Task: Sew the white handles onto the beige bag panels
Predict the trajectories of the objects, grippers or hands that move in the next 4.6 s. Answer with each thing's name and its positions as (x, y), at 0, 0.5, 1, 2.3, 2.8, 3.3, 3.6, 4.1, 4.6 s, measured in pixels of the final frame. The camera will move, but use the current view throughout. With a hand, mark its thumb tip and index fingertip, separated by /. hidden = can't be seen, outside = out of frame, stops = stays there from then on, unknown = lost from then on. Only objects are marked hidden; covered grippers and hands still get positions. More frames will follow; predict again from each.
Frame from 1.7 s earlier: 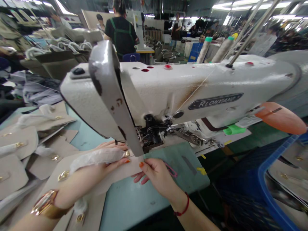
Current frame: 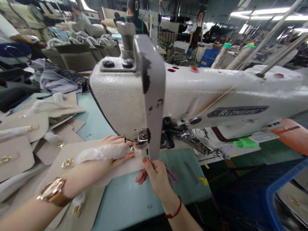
beige bag panel with white handle: (99, 160) (95, 149) (102, 143) (110, 152) (104, 155) (107, 157) (107, 156) (106, 157) (104, 158)
right hand: (145, 156)/(140, 175) (144, 150)/(138, 165) (144, 146)/(138, 162) (144, 152)/(141, 162) (144, 151)/(144, 160) (144, 151)/(144, 163) (143, 150)/(144, 162) (144, 158)/(143, 168) (140, 166)/(139, 173)

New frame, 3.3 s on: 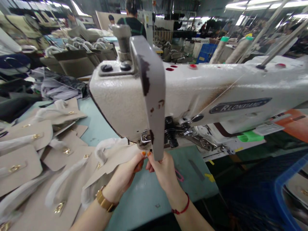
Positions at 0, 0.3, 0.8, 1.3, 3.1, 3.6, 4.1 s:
beige bag panel with white handle: (112, 160) (112, 158) (111, 159) (109, 162) (120, 189) (147, 192) (142, 198)
left hand: (144, 151)/(140, 163) (144, 149)/(140, 161) (144, 147)/(137, 158) (143, 145)/(137, 157) unknown
right hand: (148, 152)/(149, 163) (147, 151)/(149, 162) (148, 159)/(148, 168) (145, 166)/(144, 174) (141, 152)/(142, 166) (145, 153)/(154, 164) (151, 175)/(151, 185)

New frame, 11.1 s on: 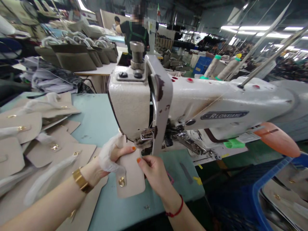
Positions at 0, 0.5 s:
left hand: (137, 148)/(137, 140) (136, 144)/(134, 134)

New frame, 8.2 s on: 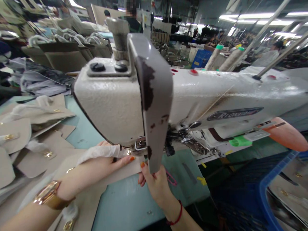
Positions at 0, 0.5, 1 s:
right hand: (142, 163)/(141, 181) (139, 154)/(137, 168) (138, 152)/(134, 163)

